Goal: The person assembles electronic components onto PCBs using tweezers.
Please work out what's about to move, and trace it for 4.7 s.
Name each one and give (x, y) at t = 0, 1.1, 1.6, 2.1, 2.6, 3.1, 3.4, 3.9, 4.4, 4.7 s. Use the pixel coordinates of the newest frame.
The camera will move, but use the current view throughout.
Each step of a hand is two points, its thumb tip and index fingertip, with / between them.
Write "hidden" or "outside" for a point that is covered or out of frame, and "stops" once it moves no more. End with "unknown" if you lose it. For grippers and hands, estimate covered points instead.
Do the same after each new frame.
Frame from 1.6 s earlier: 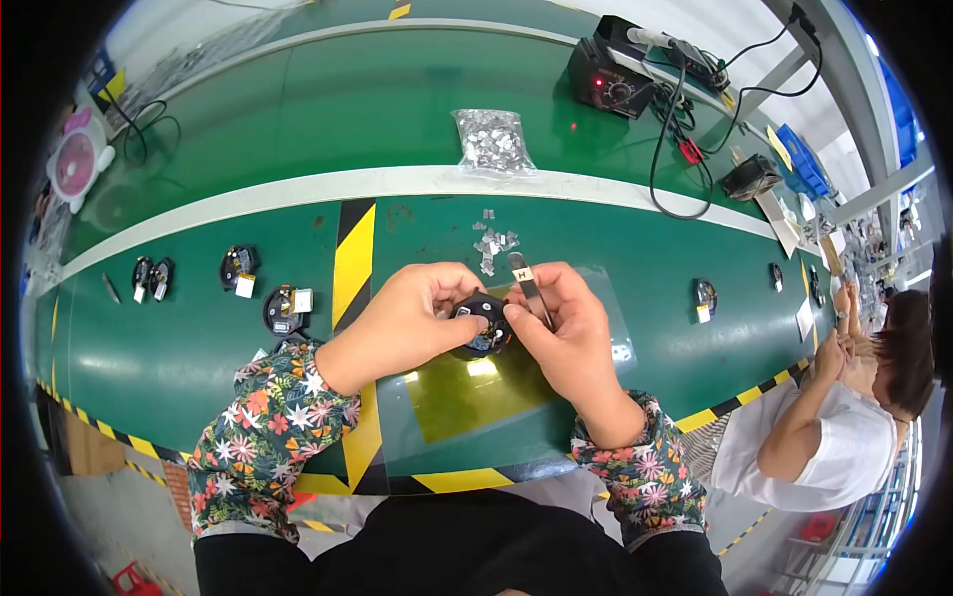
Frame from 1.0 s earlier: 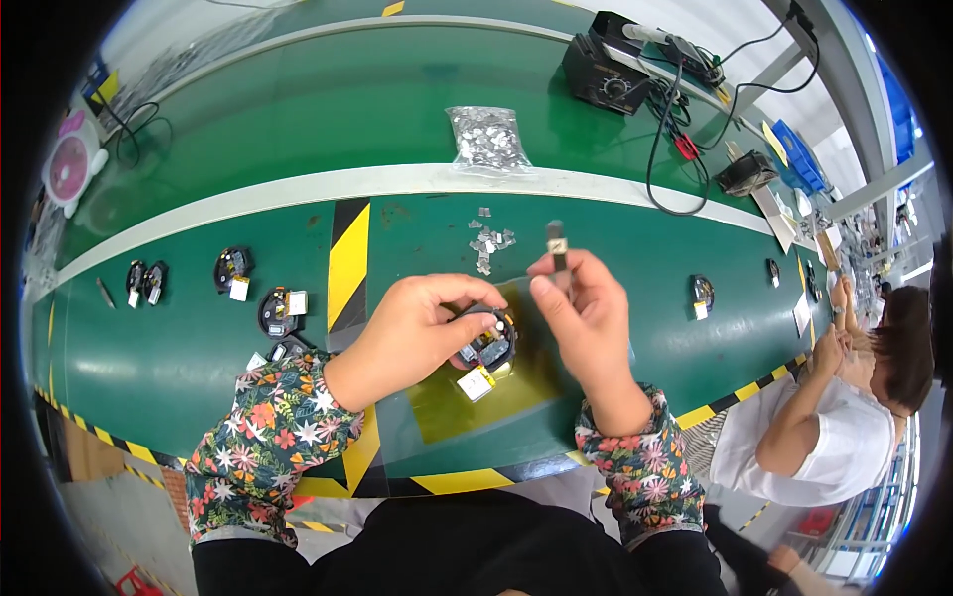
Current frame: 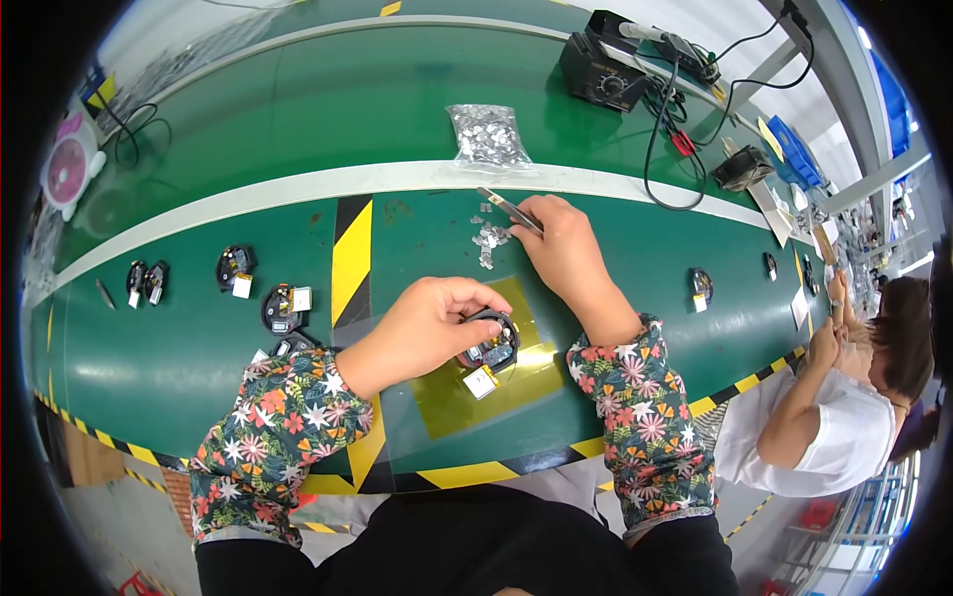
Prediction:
round black housing with circuit board and battery: (488, 341) (487, 331) (486, 322) (487, 323) (485, 327) (484, 335) (482, 343) (481, 347) (485, 340) (492, 334)
metal tweezers: (521, 218) (561, 221) (577, 259) (555, 267) (532, 285) (520, 310) (518, 321) (514, 327) (527, 289) (535, 280)
small silver piece: hidden hidden (527, 275) (511, 297) hidden hidden hidden hidden hidden hidden
left hand: (502, 332)/(514, 316) (496, 322)/(507, 298) (491, 315)/(503, 293) (488, 315)/(500, 292) (490, 321)/(497, 300) (494, 322)/(499, 306) (490, 329)/(494, 316) (486, 330)/(489, 322) (487, 328)/(496, 317) (497, 326)/(507, 308)
right hand: (526, 229)/(532, 220) (548, 223)/(558, 221) (543, 279)/(542, 267) (527, 300)/(527, 292) (514, 308)/(516, 307) (512, 311)/(518, 303) (509, 321)/(518, 312) (508, 328)/(514, 323) (503, 333)/(514, 317) (514, 315)/(525, 305)

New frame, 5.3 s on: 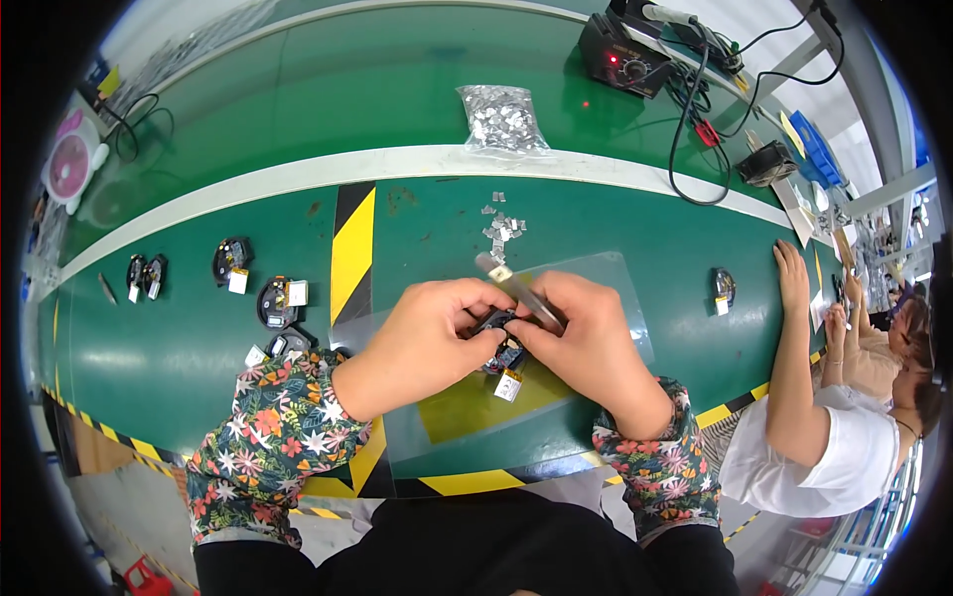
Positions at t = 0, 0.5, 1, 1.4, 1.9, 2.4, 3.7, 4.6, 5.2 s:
round black housing with circuit board and battery: (502, 341) (499, 336) (506, 333) (506, 335) (500, 335) (509, 337) (505, 358) (513, 383) (517, 376)
metal tweezers: (536, 304) (514, 335) (536, 318) (534, 325) (530, 326) (545, 277) (676, 284) (640, 326) (637, 321)
left hand: (500, 338)/(515, 315) (514, 345)/(528, 317) (507, 341)/(524, 313) (511, 340)/(527, 312) (506, 333)/(527, 311) (509, 333)/(527, 306) (516, 342)/(529, 325) (524, 380)/(541, 361) (523, 370)/(542, 355)
right hand: (525, 321)/(538, 309) (534, 334)/(533, 323) (531, 320)/(542, 308) (538, 322)/(544, 311) (532, 325)/(539, 316) (533, 309)/(536, 306) (693, 273)/(663, 276) (624, 326)/(626, 318) (628, 316)/(622, 301)

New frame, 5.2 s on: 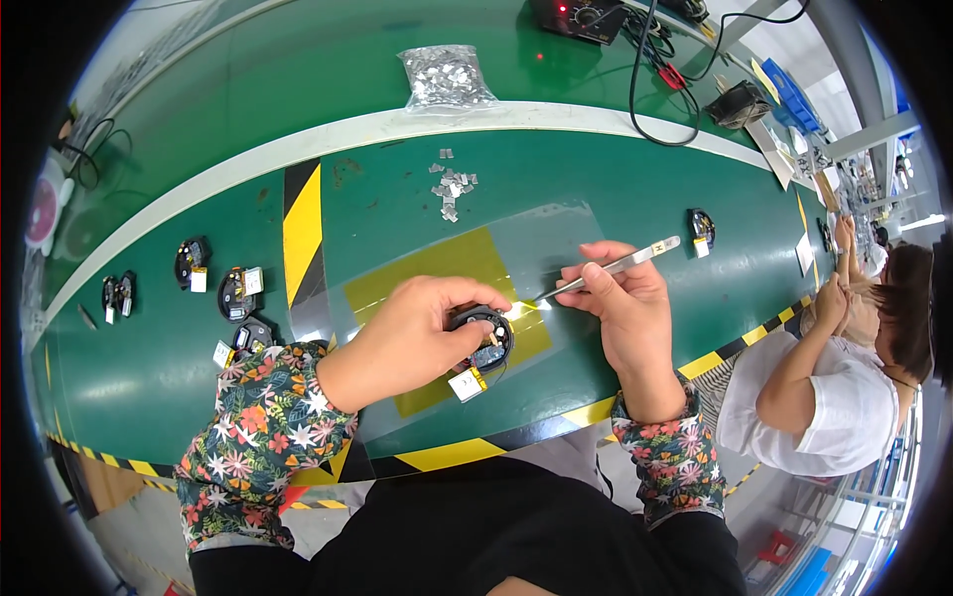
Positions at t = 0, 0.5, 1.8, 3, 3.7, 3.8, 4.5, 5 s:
metal tweezers: (608, 270) (582, 253) (616, 280) (585, 279) (595, 275) (596, 275) (591, 276) (582, 272)
left hand: (489, 332)/(509, 315) (491, 339)/(507, 314) (501, 332)/(512, 320) (490, 322)/(513, 304) (490, 313)/(507, 296) unknown
right hand: (597, 265)/(589, 250) (568, 253)/(559, 230) (585, 283)/(583, 252) (568, 284)/(550, 289) (569, 283)/(572, 263) (568, 283)/(571, 263) (566, 280)/(566, 261) (565, 274)/(559, 248)

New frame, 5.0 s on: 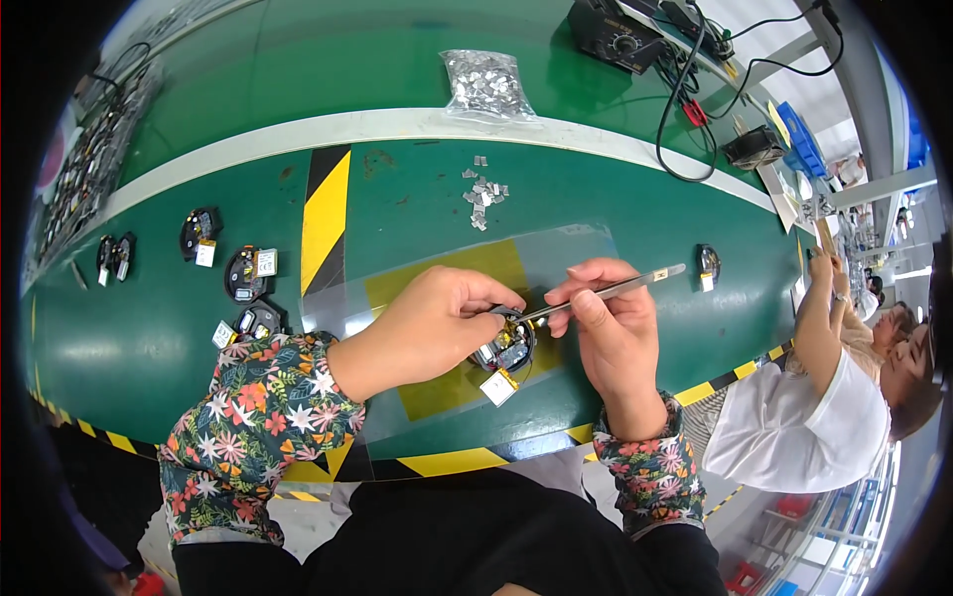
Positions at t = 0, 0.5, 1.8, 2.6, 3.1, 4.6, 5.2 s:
metal tweezers: (603, 294) (606, 295) (600, 291) (593, 282) (595, 282) (610, 308) (610, 315)
right hand: (587, 293)/(582, 268) (588, 296)/(585, 267) (584, 293)/(578, 257) (595, 273)/(580, 244) (594, 271)/(585, 244) (583, 306)/(585, 267) (578, 316)/(579, 282)

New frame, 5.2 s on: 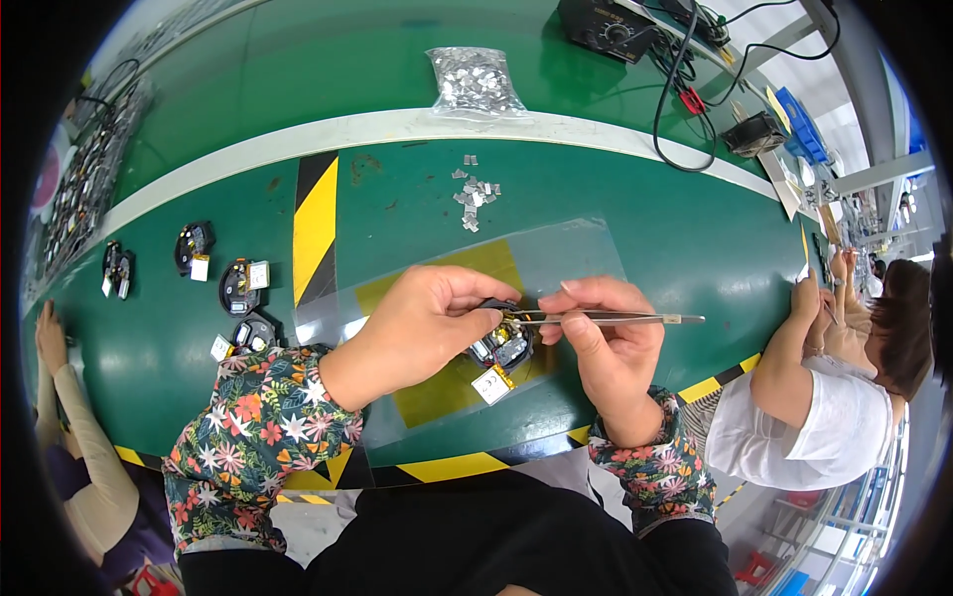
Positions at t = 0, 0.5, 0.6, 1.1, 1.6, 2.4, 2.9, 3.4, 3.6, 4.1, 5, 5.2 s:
metal tweezers: (608, 317) (610, 324) (611, 328) (612, 323) (606, 296) (603, 308) (590, 364) (587, 386) (593, 366) (601, 344) (626, 331) (624, 329)
right hand: (574, 319)/(575, 284) (575, 327)/(577, 291) (574, 328)/(576, 293) (584, 326)/(590, 284) (592, 295)/(590, 257) (578, 308)/(580, 273) (548, 346)/(552, 329) (548, 363)/(552, 350) (567, 357)/(572, 337) (570, 335)/(573, 311) (602, 327)/(614, 294) (602, 327)/(615, 292)

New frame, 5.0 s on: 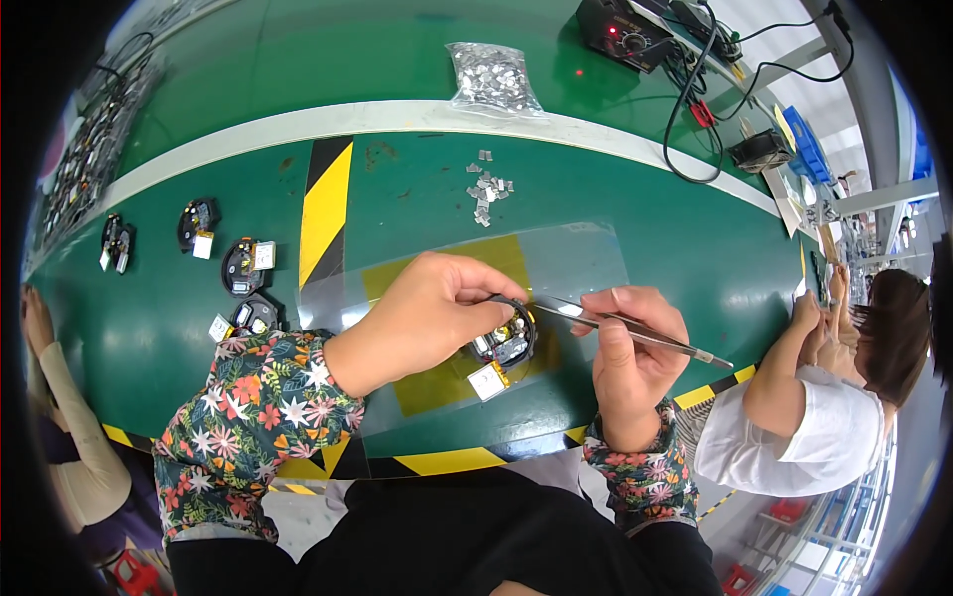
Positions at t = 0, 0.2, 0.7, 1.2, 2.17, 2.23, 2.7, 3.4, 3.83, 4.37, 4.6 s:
round black housing with circuit board and battery: (503, 332) (494, 335) (493, 335) (496, 338) (498, 341) (498, 340) (492, 345) (492, 349) (494, 342) (487, 339) (487, 337)
metal tweezers: (631, 331) (629, 329) (630, 321) (630, 315) (605, 314) (608, 313) (627, 316) (530, 381) (524, 374) (516, 370) (512, 370)
right hand: (607, 326)/(622, 294) (608, 326)/(622, 291) (618, 321)/(625, 283) (624, 312)/(628, 271) (582, 317)/(581, 291) (584, 316)/(583, 290) (612, 318)/(600, 296) (546, 358)/(524, 329) (543, 352)/(524, 324) (539, 352)/(522, 321) (535, 349)/(523, 322)

